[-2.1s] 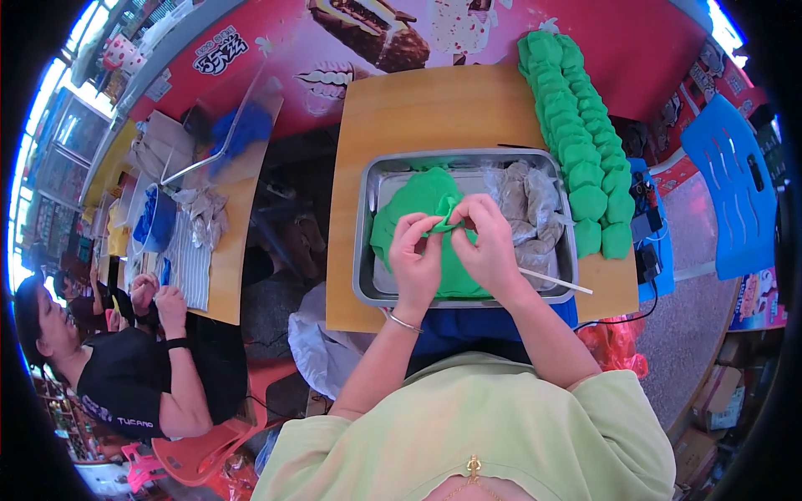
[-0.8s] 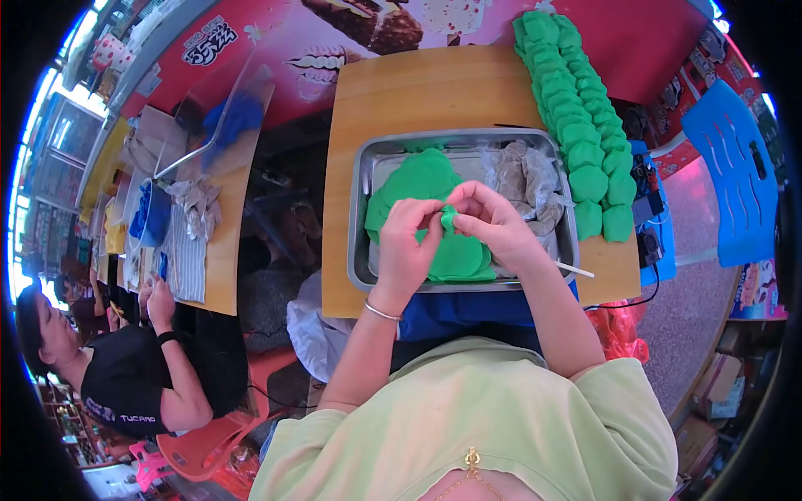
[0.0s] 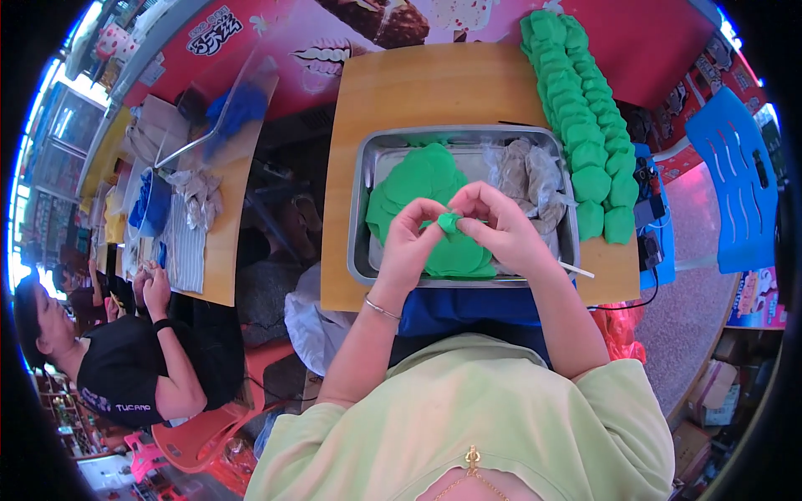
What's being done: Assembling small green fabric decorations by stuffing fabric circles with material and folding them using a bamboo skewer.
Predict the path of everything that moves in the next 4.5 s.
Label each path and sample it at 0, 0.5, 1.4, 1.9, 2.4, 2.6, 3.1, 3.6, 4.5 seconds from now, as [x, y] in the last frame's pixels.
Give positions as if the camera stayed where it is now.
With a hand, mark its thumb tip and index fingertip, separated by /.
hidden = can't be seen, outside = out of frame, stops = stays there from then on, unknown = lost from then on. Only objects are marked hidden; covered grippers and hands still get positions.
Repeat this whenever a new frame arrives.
green fabric pouch: [447, 223] [445, 208] [435, 231] [447, 234] [442, 214] [443, 215] [450, 236] [449, 235] [439, 242]
left hand: [450, 217]/[450, 212] [437, 204]/[438, 201] [417, 223]/[439, 216] [429, 224]/[450, 219] [434, 222]/[451, 210] [431, 215]/[444, 202] [423, 220]/[445, 217] [439, 226]/[446, 227] [419, 220]/[430, 227]
right hand: [466, 219]/[462, 203] [468, 209]/[470, 201] [462, 213]/[458, 206] [464, 214]/[465, 212] [472, 202]/[473, 197] [463, 225]/[467, 211] [468, 226]/[474, 218] [475, 229]/[476, 222] [464, 229]/[465, 220]

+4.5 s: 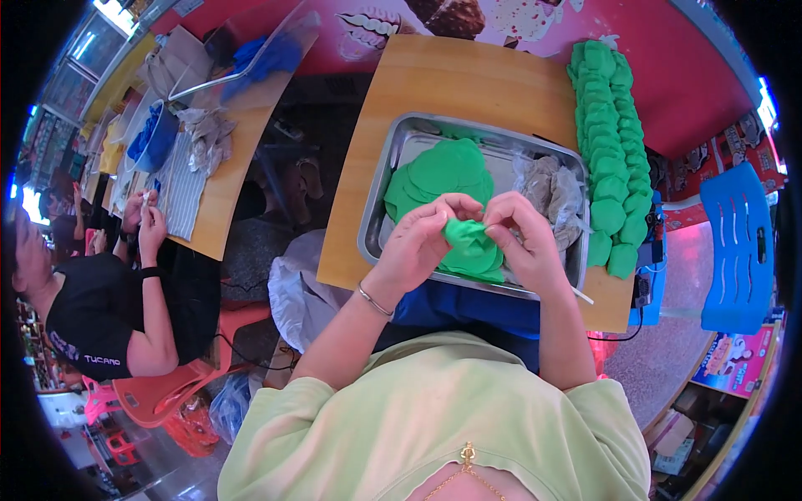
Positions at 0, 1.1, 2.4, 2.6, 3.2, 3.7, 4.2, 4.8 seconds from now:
green fabric pouch: [465, 237] [491, 248] [468, 224] [480, 217] [458, 220] [452, 242] [440, 240] [457, 250]
bamboo skewer: [574, 289] [574, 289] [574, 289] [574, 289] [542, 272] [533, 251] [509, 263] [492, 263]
left hand: [452, 211]/[461, 220] [476, 260]/[473, 264] [445, 213]/[456, 205] [453, 209]/[462, 197] [446, 214]/[443, 202] [450, 230]/[452, 214] [462, 223]/[446, 214] [460, 235]/[468, 224]
right hand: [491, 229]/[495, 221] [511, 224]/[519, 232] [489, 244]/[500, 239] [502, 228]/[505, 225] [530, 257]/[533, 245] [554, 253]/[550, 242] [518, 264]/[513, 250] [503, 262]/[498, 249]

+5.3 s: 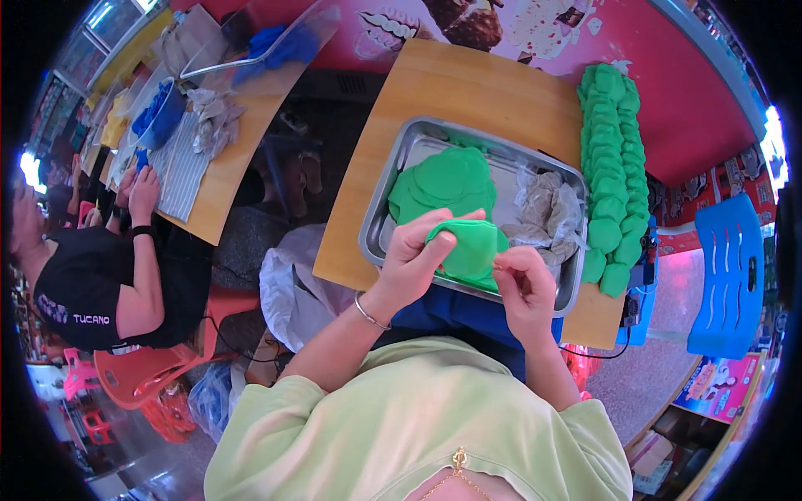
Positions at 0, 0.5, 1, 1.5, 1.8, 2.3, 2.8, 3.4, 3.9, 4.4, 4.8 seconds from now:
green fabric pouch: [466, 248] [463, 244] [466, 257] [448, 235] [440, 238] [449, 266] [454, 264] [465, 251] [475, 249] [481, 247] [482, 234]
bamboo skewer: [496, 264] [495, 259] [500, 264] [539, 261] [524, 263] [477, 294] [478, 304] [494, 270] [501, 271] [499, 276] [509, 256]
left hand: [454, 229]/[475, 232] [458, 235]/[463, 235] [461, 246]/[470, 255] [420, 225]/[460, 215] [415, 219]/[450, 212] [438, 255]/[466, 196] [430, 226]/[473, 220] [452, 244]/[459, 234] [464, 248]/[475, 234] [469, 241]/[480, 235] [455, 227]/[473, 215]
right hand: [501, 267]/[499, 257] [507, 262]/[504, 252] [513, 266]/[508, 257] [535, 272]/[530, 261] [535, 272]/[533, 258] [487, 288]/[474, 288] [485, 288]/[463, 297] [497, 275]/[497, 262] [503, 269]/[505, 262] [496, 273]/[493, 270] [509, 260]/[506, 254]

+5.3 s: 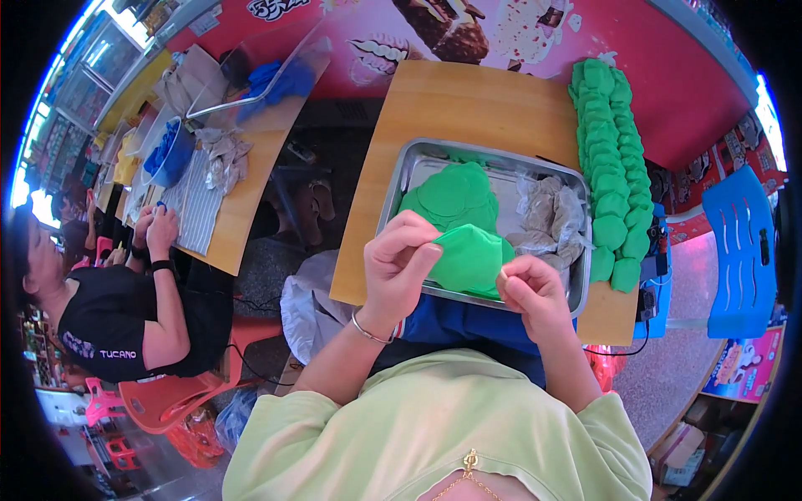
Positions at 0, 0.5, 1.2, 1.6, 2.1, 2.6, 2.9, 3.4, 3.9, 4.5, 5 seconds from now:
green fabric pouch: [469, 259] [453, 266] [441, 264] [447, 256] [441, 257] [451, 251] [445, 254] stops
bamboo skewer: [504, 276] [492, 276] [489, 279] [497, 277] [543, 264] [530, 280] stops
clear plastic bag of beige stuffing: [568, 215] [568, 215] [568, 215] [568, 215] [568, 215] [573, 222] [546, 248] [503, 237] [533, 220] [524, 235] [507, 229]
left hand: [443, 242]/[447, 235] [437, 252]/[437, 245] [435, 258]/[434, 248] [432, 235]/[440, 229] [451, 236]/[451, 233] [456, 244]/[461, 216] [524, 257]/[530, 217] [497, 223]/[514, 215] [471, 219]/[508, 217] [448, 210]/[499, 206] [495, 224]/[514, 211]
right hand: [508, 277]/[503, 272] [500, 279]/[496, 270] [499, 282]/[495, 273] [509, 278]/[505, 272] [555, 267]/[552, 251] [589, 227]/[587, 219] [568, 231]/[560, 225] [515, 250]/[515, 229] [558, 187]/[563, 203] [537, 179]/[548, 193] [520, 189]/[522, 192]

